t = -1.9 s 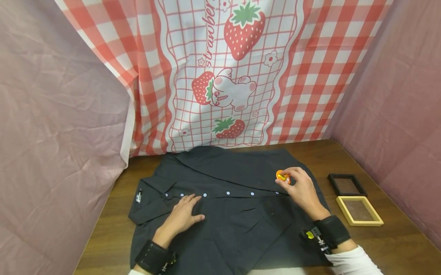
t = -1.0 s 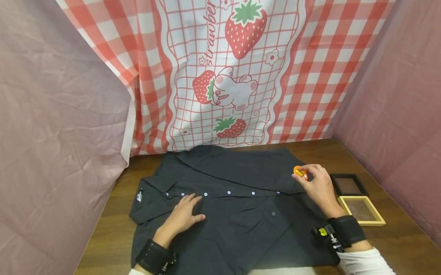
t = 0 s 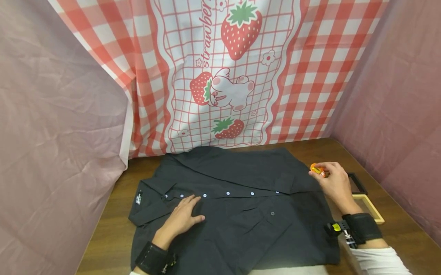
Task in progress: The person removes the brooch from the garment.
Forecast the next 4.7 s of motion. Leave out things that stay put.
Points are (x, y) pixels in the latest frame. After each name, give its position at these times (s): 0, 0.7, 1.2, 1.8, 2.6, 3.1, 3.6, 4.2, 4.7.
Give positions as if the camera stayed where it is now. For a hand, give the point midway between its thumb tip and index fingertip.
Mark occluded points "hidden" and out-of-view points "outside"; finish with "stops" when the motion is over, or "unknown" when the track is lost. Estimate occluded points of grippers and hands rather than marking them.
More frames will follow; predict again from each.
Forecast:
round orange badge brooch: (318, 170) (331, 171) (336, 172) (342, 174) (346, 177) (345, 176) (343, 177) stops
right hand: (316, 170) (329, 170) (334, 171) (340, 174) (345, 177) (345, 176) (345, 179) stops

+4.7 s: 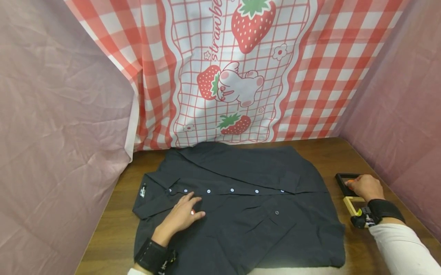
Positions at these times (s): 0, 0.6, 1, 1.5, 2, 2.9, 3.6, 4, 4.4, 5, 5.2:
right hand: (354, 184) (357, 184) (356, 184) (356, 183) (354, 181) (341, 169) (322, 166) (315, 167) (304, 169) (287, 176) (283, 179)

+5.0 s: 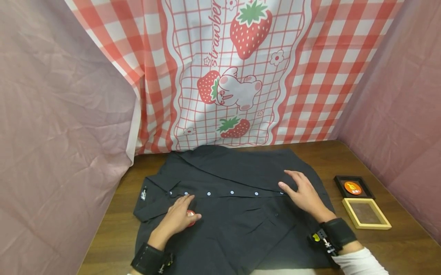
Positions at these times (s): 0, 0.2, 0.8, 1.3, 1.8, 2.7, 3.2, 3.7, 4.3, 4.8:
left hand: (202, 205) (201, 205) (200, 206) (201, 206) (196, 209) (192, 213) (191, 213) (191, 217) (189, 219) (186, 220)
right hand: (285, 178) (281, 180) (269, 187) (258, 191) (245, 193) (220, 201) (214, 199) (201, 207) (193, 213) (190, 218)

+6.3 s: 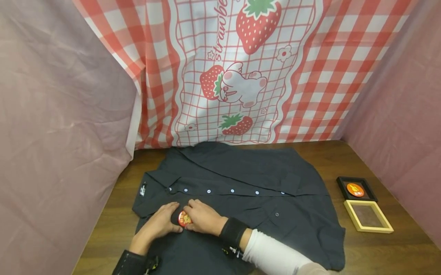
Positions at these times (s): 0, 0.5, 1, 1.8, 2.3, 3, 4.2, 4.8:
round red badge brooch: (185, 219) (188, 217) (190, 215) (194, 215) (194, 214) (195, 212) (195, 208) (195, 208)
right hand: (191, 218) (192, 216) (195, 216) (198, 215) (197, 215) (198, 214) (198, 208) (197, 208)

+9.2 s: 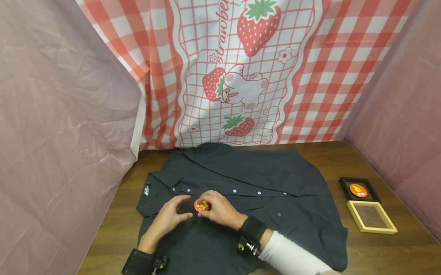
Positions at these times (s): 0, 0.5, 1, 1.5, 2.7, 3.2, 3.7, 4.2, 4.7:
round red badge brooch: (202, 205) (205, 203) (210, 200) (217, 197) (230, 194) (236, 194) (244, 193) (254, 191) (263, 189)
right hand: (202, 208) (206, 205) (210, 202) (216, 198) (230, 196) (235, 195) (243, 194) (252, 192) (261, 190)

